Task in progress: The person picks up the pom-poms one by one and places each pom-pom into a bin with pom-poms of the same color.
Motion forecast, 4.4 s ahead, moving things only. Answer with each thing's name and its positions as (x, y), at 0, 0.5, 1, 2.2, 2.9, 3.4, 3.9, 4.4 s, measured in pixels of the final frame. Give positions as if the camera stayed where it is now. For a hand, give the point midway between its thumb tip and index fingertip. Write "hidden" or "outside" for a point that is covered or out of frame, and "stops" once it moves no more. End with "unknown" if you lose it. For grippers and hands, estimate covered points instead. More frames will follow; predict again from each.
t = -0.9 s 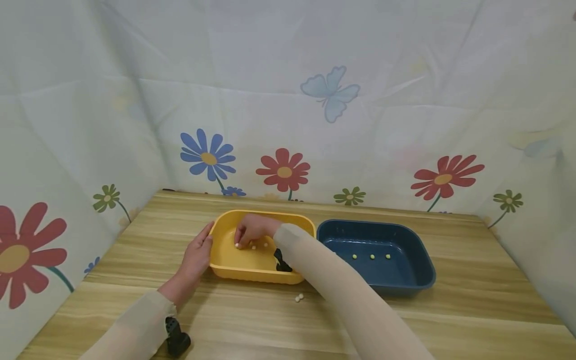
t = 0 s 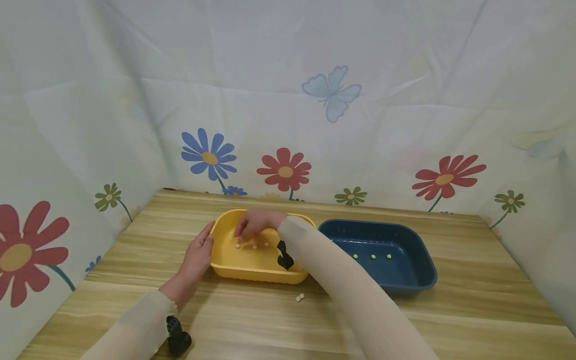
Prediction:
right hand: (234, 237) (237, 223) (269, 261) (298, 297) (297, 301) (296, 302) (294, 302) (291, 306)

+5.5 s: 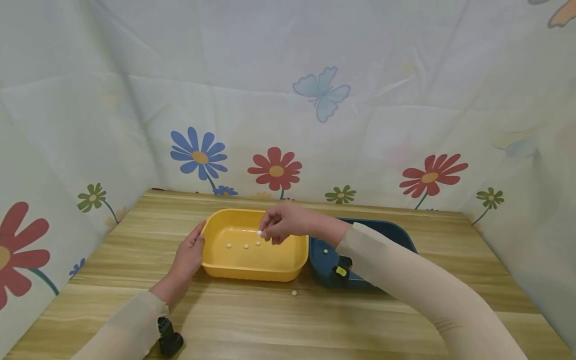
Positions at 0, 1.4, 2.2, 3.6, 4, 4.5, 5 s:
small white pom-pom: (260, 233) (264, 245) (265, 253) stops
right hand: (257, 235) (259, 243) (261, 251) (258, 231) (268, 241) (284, 280) (292, 296)

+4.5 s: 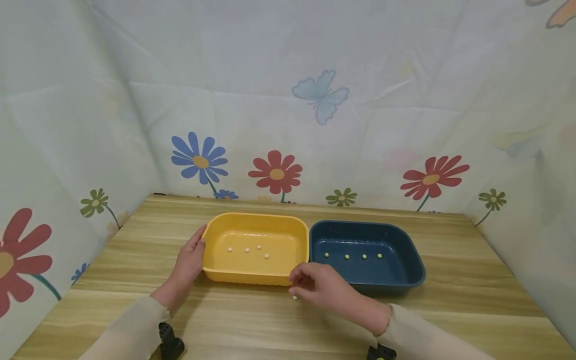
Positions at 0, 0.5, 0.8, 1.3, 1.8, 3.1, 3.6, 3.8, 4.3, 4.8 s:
small white pom-pom: (295, 297) (295, 297) (295, 296) (296, 299) (295, 304) (267, 255) (256, 232) (254, 227) (249, 224) (249, 227)
right hand: (285, 285) (293, 300) (293, 297) (290, 297) (290, 301) (264, 256) (253, 233) (249, 228) stops

